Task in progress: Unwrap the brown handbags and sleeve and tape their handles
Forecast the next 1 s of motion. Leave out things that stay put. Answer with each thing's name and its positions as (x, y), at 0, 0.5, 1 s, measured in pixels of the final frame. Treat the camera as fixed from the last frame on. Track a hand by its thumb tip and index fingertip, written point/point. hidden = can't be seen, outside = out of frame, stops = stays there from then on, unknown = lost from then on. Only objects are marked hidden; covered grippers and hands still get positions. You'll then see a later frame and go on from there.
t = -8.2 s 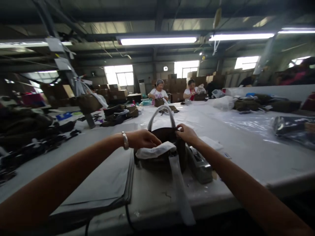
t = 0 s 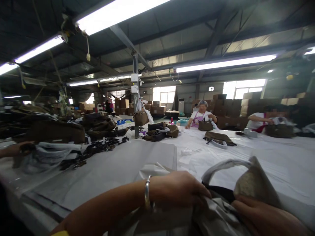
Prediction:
brown handbag with white-sleeved handles: (209, 213) outside (214, 214)
crumpled beige packing paper: (229, 210) (259, 229) (206, 189)
left hand: (204, 208)/(215, 200) (216, 193)/(213, 187) outside/(216, 226)

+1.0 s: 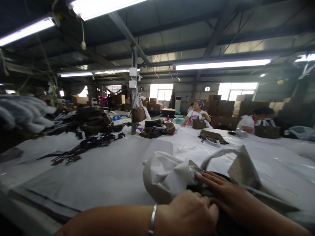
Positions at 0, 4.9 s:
brown handbag with white-sleeved handles: (209, 206) outside
crumpled beige packing paper: (202, 184) (211, 228)
left hand: outside/(212, 217) outside

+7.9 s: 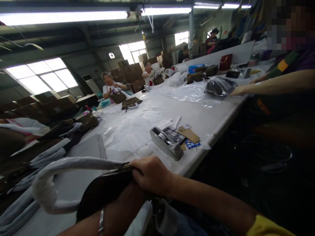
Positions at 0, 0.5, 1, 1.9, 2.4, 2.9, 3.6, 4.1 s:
brown handbag with white-sleeved handles: (118, 203) (126, 190) (130, 179) (128, 189) (123, 189) (125, 190) (105, 214) (119, 198)
right hand: (135, 170)/(128, 170) (133, 158)/(131, 157) (142, 143)/(137, 145) (147, 150)/(145, 152) (147, 146)/(147, 150) (156, 132)/(158, 136) (138, 174)/(131, 165) (136, 161)/(135, 157)

